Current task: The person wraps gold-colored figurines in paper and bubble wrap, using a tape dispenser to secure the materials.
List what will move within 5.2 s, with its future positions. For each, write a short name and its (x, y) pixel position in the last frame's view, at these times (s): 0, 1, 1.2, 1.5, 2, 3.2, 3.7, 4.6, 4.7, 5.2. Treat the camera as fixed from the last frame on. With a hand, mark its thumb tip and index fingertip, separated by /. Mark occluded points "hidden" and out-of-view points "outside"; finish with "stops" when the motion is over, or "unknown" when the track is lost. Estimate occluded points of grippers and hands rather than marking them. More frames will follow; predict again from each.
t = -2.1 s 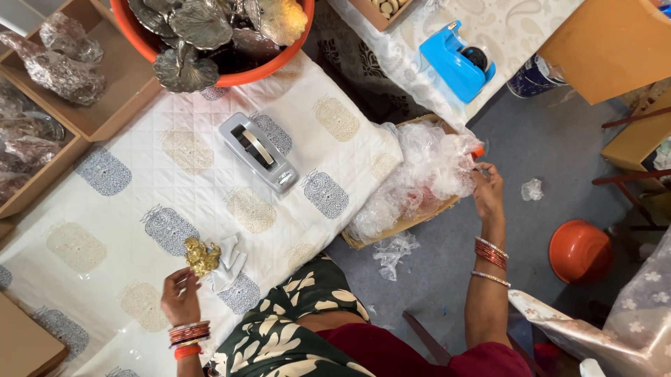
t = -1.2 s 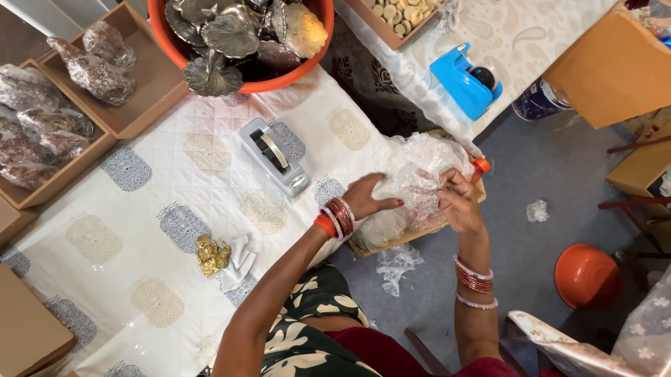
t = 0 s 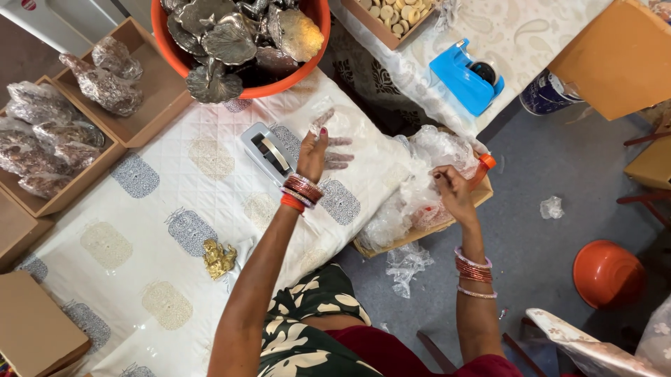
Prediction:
large bubble wrap sheet: (367, 152) (401, 191) (394, 193) (387, 189) (351, 164) (358, 188) (359, 207) (339, 248) (331, 254) (304, 249)
left hand: (324, 129)/(331, 112) (385, 183)/(378, 182) (363, 171)/(364, 177) (349, 165)/(356, 171) (318, 158)/(324, 164) (321, 166)/(314, 173) (322, 200)/(320, 200) (325, 237)/(322, 222) (313, 246)/(309, 230) (282, 257)/(274, 245)
right hand: (434, 177)/(430, 175) (416, 181)/(419, 162) (425, 168)/(430, 155) (430, 166)/(438, 144) (437, 218)/(464, 208) (458, 184)/(463, 174) (477, 161)/(478, 162) (381, 219)/(376, 217) (402, 212)/(413, 193) (415, 226)/(419, 201)

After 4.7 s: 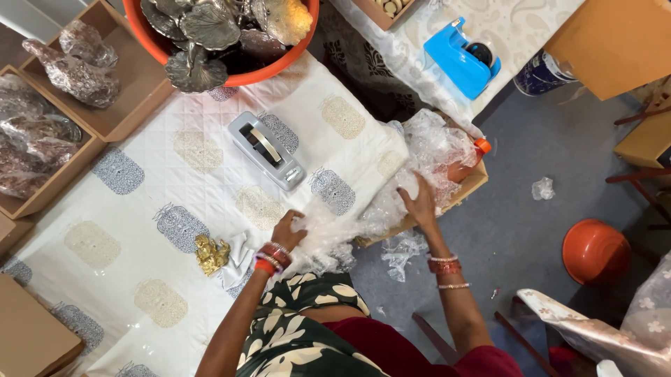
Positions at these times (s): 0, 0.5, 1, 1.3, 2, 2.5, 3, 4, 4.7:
large bubble wrap sheet: (325, 239) (297, 235) (308, 240) (320, 248) (331, 242) (383, 234) (366, 239) (344, 247) (344, 249)
bunch of bubble wrap scraps: (423, 165) (426, 163) (419, 165) (417, 165) (420, 164) (448, 162) (444, 174) (429, 153) (429, 155)
left hand: (306, 231)/(302, 216) (275, 243)/(267, 232) (285, 245)/(278, 233) (299, 243)/(293, 233) (308, 245)/(303, 233) (361, 227)/(362, 214) (347, 229)/(347, 216) (320, 241)/(318, 230) (320, 242)/(317, 232)
right hand: (395, 194)/(406, 174) (408, 207)/(412, 182) (389, 209)/(392, 200) (399, 208)/(399, 208) (430, 136)/(432, 124) (513, 137)/(508, 132) (502, 143)/(502, 140) (422, 146)/(431, 133) (425, 174)/(432, 168)

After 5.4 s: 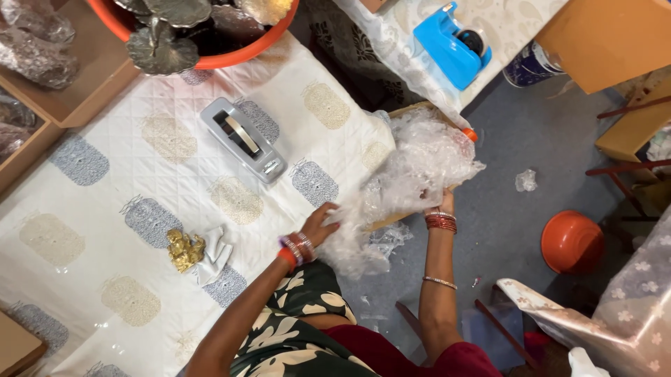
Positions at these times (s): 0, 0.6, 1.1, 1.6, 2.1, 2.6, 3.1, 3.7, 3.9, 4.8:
large bubble wrap sheet: (353, 239) (393, 210) hidden hidden hidden hidden hidden hidden hidden hidden
small bubble wrap piece: hidden (477, 185) (388, 194) (356, 200) (322, 190) (292, 224) (258, 248) (247, 278) (227, 287) (231, 302)
bunch of bubble wrap scraps: (425, 165) (427, 171) (428, 164) (428, 164) (422, 159) (420, 158) (424, 185) stops
left hand: (341, 225)/(339, 210) (385, 210)/(379, 188) (373, 203)/(368, 193) (328, 183)/(344, 180) (307, 183)/(327, 180) (271, 207)/(294, 196) (240, 236)/(257, 227) (237, 278)/(220, 263) (204, 290)/(206, 280) (201, 314)/(172, 300)
right hand: (442, 181)/(431, 171) (458, 196)/(463, 186) (402, 193)/(401, 192) (365, 210)/(369, 193) (423, 179)/(420, 157) (401, 170)/(402, 166) (400, 169)/(396, 160) (254, 258)/(258, 250) (242, 262)/(245, 249) (226, 260)/(228, 254)

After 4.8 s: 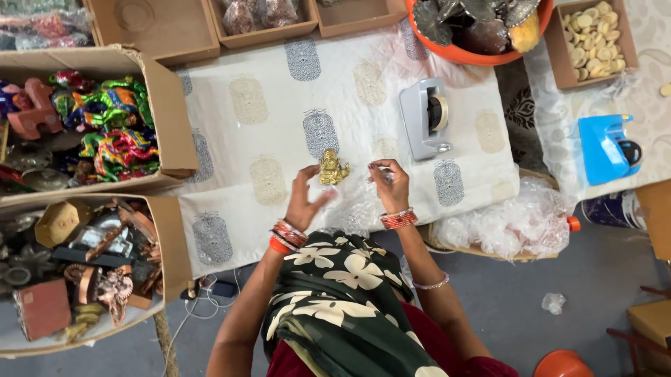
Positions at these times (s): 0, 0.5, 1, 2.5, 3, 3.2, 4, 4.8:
small bubble wrap piece: (354, 199) (337, 183) (337, 176) (325, 169) (312, 179) (315, 184) (324, 181) (324, 172)
left hand: (333, 192)/(316, 169) (313, 174)/(313, 170) (312, 155)/(314, 158) (343, 189)/(332, 167) (297, 175)/(319, 163) (293, 180)/(314, 167) (305, 188)/(306, 184) (310, 170)/(300, 167)
right hand: (371, 167)/(372, 165) (359, 165)/(359, 158) (363, 163)/(358, 159) (359, 176)/(375, 154) (356, 188)/(357, 172) (349, 174)/(338, 175) (332, 159)/(331, 148) (319, 151)/(330, 144)

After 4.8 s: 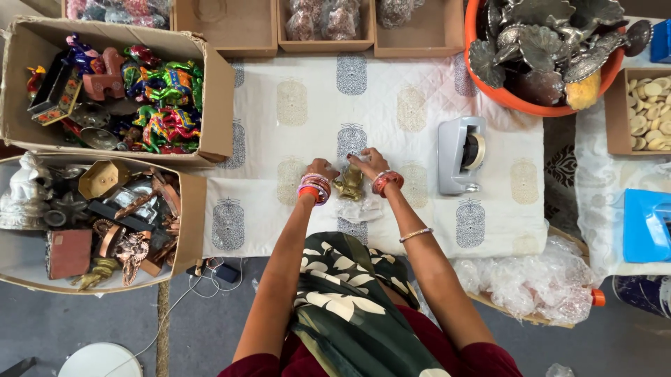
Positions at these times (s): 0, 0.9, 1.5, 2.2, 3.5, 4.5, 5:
gold figurine: (351, 182) (351, 182) (351, 182) (351, 182) (348, 168) (356, 173) (352, 178)
small bubble wrap piece: (351, 178) (349, 175) (348, 169) (352, 166) stops
left hand: (339, 173)/(329, 168) (345, 164)/(343, 160) (340, 154)/(325, 144) (349, 196)/(355, 174) (333, 175)/(343, 171) (344, 181)/(355, 173) (346, 192)/(350, 186)
right hand: (351, 157)/(363, 152) (364, 161)/(362, 146) (362, 152)/(360, 149) (355, 154)/(355, 151) (352, 190)/(366, 184) (353, 206)/(350, 199) (356, 201)/(357, 198)

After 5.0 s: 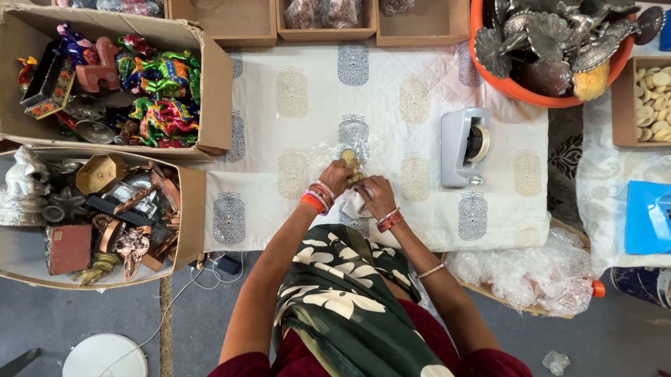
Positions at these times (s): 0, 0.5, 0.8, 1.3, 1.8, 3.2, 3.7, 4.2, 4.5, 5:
small bubble wrap piece: (346, 155) (346, 155) (346, 158) (365, 156) (365, 157) (346, 153) (342, 158) (339, 160) (338, 160) (346, 163)
left hand: (346, 180)/(350, 174) (318, 158)/(306, 138) (320, 159)/(310, 153) (346, 172)/(341, 169) (350, 182)/(352, 180) (346, 180)/(351, 174) (346, 187)/(350, 181) (340, 194)/(347, 178) (336, 191)/(344, 183) (336, 194)/(343, 190)
right hand: (355, 189)/(357, 187) (355, 182)/(355, 168) (354, 182)/(350, 174) (351, 177)/(351, 174) (354, 177)/(357, 163) (372, 176)/(371, 170) (365, 176)/(364, 171) (358, 174)/(354, 170) (353, 180)/(350, 177) (355, 190)/(352, 184)

